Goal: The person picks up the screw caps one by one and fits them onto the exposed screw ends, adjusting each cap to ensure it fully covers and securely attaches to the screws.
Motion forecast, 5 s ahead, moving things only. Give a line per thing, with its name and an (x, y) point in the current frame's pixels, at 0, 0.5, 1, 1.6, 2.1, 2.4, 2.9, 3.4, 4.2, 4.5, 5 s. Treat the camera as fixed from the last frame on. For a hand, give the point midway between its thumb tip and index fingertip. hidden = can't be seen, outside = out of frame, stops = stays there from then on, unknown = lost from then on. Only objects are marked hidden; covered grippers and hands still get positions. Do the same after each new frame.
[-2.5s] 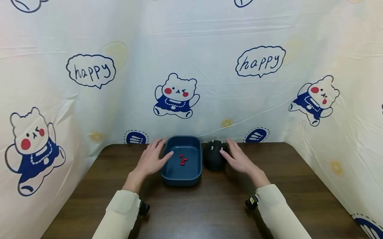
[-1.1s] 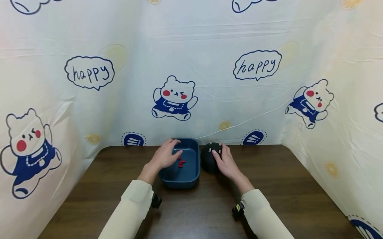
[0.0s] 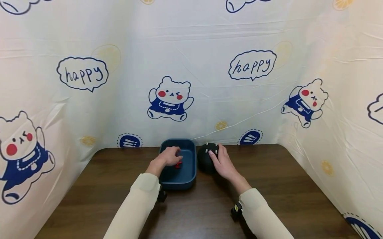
left hand: (177, 155) (176, 160) (177, 162) (177, 162) (177, 163) (177, 163) (177, 163) (177, 163) (177, 162) stops

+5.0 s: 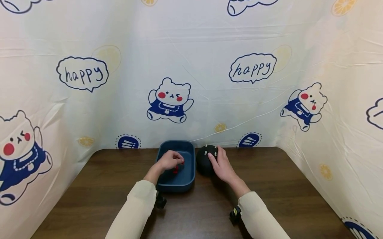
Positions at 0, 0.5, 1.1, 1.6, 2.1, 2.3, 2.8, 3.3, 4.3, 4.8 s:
red screw cap: (183, 163) (183, 162) (183, 160) (183, 159) (185, 159) (185, 159) (187, 158) (190, 156) (194, 152) (196, 150)
left hand: (177, 161) (178, 161) (178, 159) (179, 159) (180, 158) (181, 158) (181, 158) (185, 155) (189, 152) (192, 151)

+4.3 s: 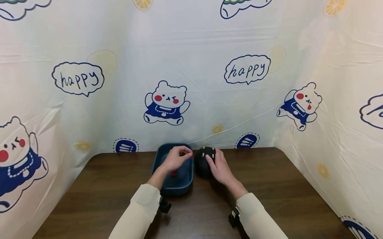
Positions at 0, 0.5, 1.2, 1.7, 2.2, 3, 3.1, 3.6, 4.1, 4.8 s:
red screw cap: (191, 154) (193, 152) (196, 151) (199, 148) (202, 144) (205, 144) (206, 144) (208, 144) (210, 145) (212, 147)
left hand: (187, 154) (189, 153) (191, 151) (194, 148) (196, 144) (200, 144) (201, 144) (203, 144) (205, 144) (207, 145)

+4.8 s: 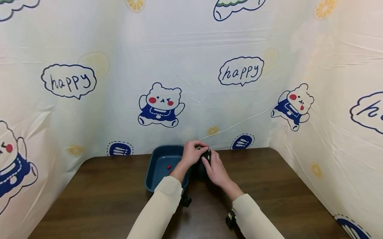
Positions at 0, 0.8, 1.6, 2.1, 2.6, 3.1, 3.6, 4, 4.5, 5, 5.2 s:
left hand: (202, 147) (203, 148) (203, 148) (200, 148) (194, 148) (187, 150) (181, 151) (177, 153) (173, 155) (170, 157) (169, 158)

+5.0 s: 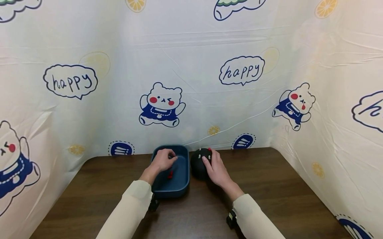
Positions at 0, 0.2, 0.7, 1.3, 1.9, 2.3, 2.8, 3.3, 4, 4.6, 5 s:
left hand: (171, 157) (170, 158) (168, 160) (168, 163) (168, 164) stops

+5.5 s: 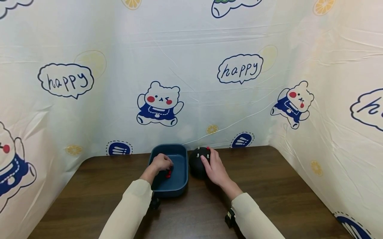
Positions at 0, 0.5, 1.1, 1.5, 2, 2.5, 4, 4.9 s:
red screw cap: (171, 168) (172, 167) (173, 166) (173, 166) (175, 164) (177, 162) (183, 161) (188, 159)
left hand: (166, 164) (166, 164) (168, 163) (168, 162) (170, 160) (173, 158) (178, 157) (184, 155)

